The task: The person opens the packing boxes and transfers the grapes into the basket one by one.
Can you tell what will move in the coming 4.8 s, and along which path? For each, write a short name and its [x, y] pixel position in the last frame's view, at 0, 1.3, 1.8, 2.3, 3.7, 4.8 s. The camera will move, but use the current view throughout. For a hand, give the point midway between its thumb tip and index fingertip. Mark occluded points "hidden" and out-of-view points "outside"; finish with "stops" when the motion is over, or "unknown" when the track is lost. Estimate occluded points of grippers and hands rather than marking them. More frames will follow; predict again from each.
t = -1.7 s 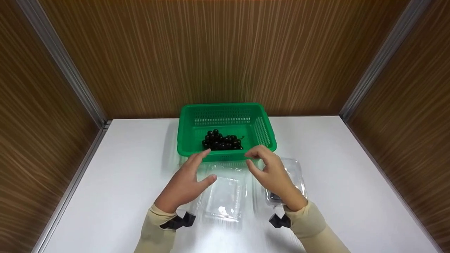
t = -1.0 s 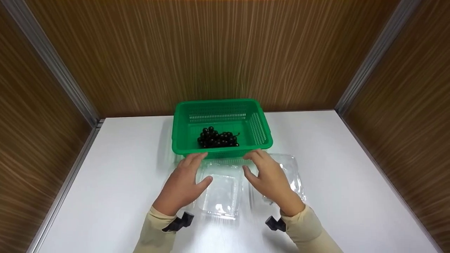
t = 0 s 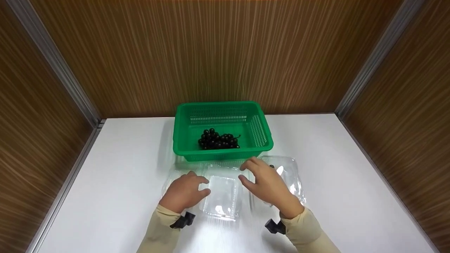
empty clear plastic clamshell box: [202, 192] [202, 192] [184, 192] [170, 188] [165, 188] [165, 188]
clear clamshell box of dark grapes: [278, 183] [278, 183] [278, 183] [278, 183] [279, 182] [260, 188]
left hand: [212, 187] [215, 195] [196, 193] [183, 186] [206, 173] [208, 179]
right hand: [244, 172] [243, 174] [243, 175] [243, 176] [267, 173] [259, 185]

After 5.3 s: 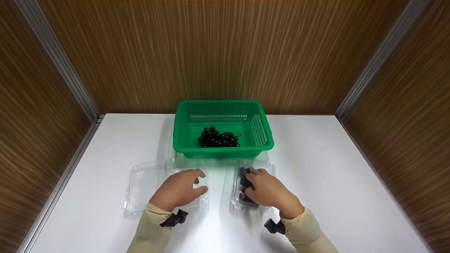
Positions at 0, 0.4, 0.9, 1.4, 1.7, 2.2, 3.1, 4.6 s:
clear clamshell box of dark grapes: [253, 186] [244, 185] [237, 186] [232, 185] [231, 185] [231, 186] [228, 187] [219, 187]
left hand: [209, 182] [211, 182] [211, 183] [214, 187] [218, 190] [219, 194] [226, 186] [224, 191]
right hand: [251, 179] [247, 177] [242, 181] [236, 179] [237, 179] [237, 179] [248, 178] [236, 180]

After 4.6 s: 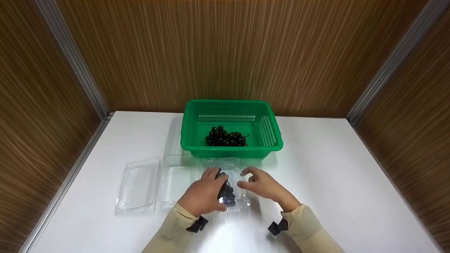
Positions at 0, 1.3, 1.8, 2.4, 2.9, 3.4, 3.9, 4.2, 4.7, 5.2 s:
right hand: [243, 180] [248, 193] [252, 201] [252, 202] [253, 204] [250, 202] [251, 204] [253, 200] stops

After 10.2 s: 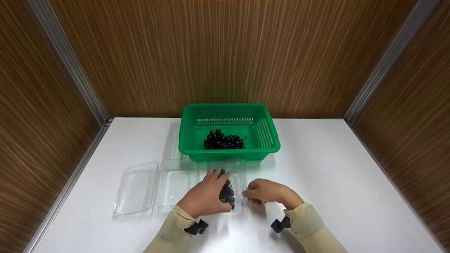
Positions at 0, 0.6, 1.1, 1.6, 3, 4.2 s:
left hand: [234, 187] [237, 189] [238, 191] [238, 189] [241, 185] [249, 189]

